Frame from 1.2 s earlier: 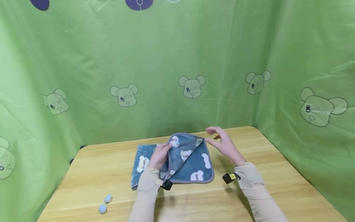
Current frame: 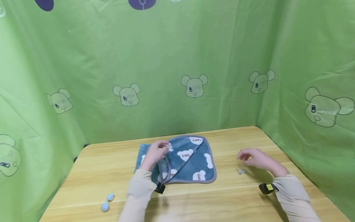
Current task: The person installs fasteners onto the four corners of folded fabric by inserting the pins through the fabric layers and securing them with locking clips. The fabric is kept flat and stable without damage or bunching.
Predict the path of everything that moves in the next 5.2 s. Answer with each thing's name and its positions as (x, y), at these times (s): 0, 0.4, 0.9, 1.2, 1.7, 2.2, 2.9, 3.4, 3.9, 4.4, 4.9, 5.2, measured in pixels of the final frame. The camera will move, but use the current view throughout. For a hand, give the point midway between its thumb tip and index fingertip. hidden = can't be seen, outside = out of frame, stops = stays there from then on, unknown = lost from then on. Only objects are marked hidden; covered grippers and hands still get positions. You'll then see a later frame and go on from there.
small blue-headed fastener pin: (244, 171) (245, 172) (243, 172) (242, 171) (242, 171) (243, 170) (227, 158) (208, 156) (198, 156) (195, 154) (195, 152) hidden
left hand: (178, 145) (207, 169) (210, 179) (209, 179) (209, 175) (208, 169) (200, 153) (195, 148) (195, 148) (197, 149) (200, 150) (201, 151)
right hand: (247, 161) (250, 171) (250, 172) (249, 172) (249, 172) (250, 170) (233, 157) (215, 156) (205, 156) (203, 154) (202, 150) (203, 144)

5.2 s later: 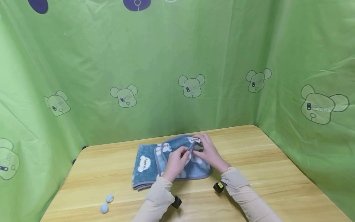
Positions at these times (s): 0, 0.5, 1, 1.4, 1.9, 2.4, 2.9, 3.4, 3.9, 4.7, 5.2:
round light blue locking clip: (110, 199) (110, 199) (110, 199) (110, 199) (110, 199) (110, 200) (108, 197) (115, 180) (143, 157) (174, 146) (182, 145)
left hand: (199, 150) (200, 152) (196, 149) (173, 152) (139, 169) (125, 193) (123, 196) (128, 179) (156, 156) (185, 143) (191, 142)
right hand: (201, 144) (201, 146) (200, 149) stops

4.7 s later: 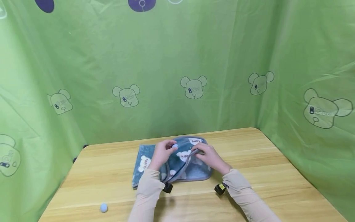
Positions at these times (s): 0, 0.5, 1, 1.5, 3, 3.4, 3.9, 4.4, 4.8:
round light blue locking clip: (175, 147) (183, 146) (185, 147) (187, 149) (190, 149) hidden hidden hidden hidden
left hand: (186, 144) (192, 143) (194, 145) (195, 146) (200, 151) (197, 146) (182, 147) (176, 148) (177, 139)
right hand: (201, 152) (200, 153) (200, 154) (200, 154) (201, 152) (202, 149) (214, 136) (228, 129) (241, 128)

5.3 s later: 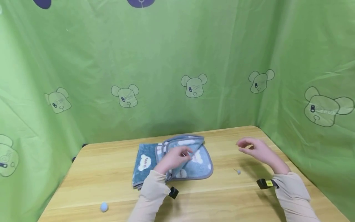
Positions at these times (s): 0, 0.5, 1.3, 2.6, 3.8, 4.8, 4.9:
small blue-headed fastener pin: (239, 172) (239, 172) (238, 173) (228, 165) (199, 157) (198, 154) (198, 154)
left hand: (201, 155) (211, 177) (208, 175) (204, 159) (202, 152) stops
right hand: (245, 146) (246, 169) (246, 172) (234, 165) (207, 157) (206, 148) (205, 146)

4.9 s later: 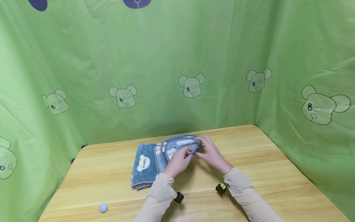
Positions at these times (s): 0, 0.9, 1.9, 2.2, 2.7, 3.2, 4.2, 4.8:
round light blue locking clip: (103, 208) (103, 208) (103, 208) (105, 206) (107, 201) (122, 178) (169, 147) (182, 144)
left hand: (202, 153) (195, 156) (118, 198) (119, 205) (122, 200) (135, 177) (180, 145) (192, 142)

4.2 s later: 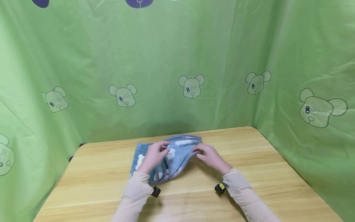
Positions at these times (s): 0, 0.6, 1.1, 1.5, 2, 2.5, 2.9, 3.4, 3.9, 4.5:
round light blue locking clip: (168, 147) (181, 144) (187, 146) (188, 147) (189, 147) (188, 149) (189, 150) (189, 149) hidden hidden
left hand: (179, 145) (191, 142) (197, 143) (197, 144) (198, 145) (198, 146) (199, 147) (199, 147) (174, 143) (147, 155)
right hand: (202, 152) (202, 153) (201, 153) (201, 154) (201, 154) (201, 154) (201, 153) (202, 153) (204, 153) (207, 160)

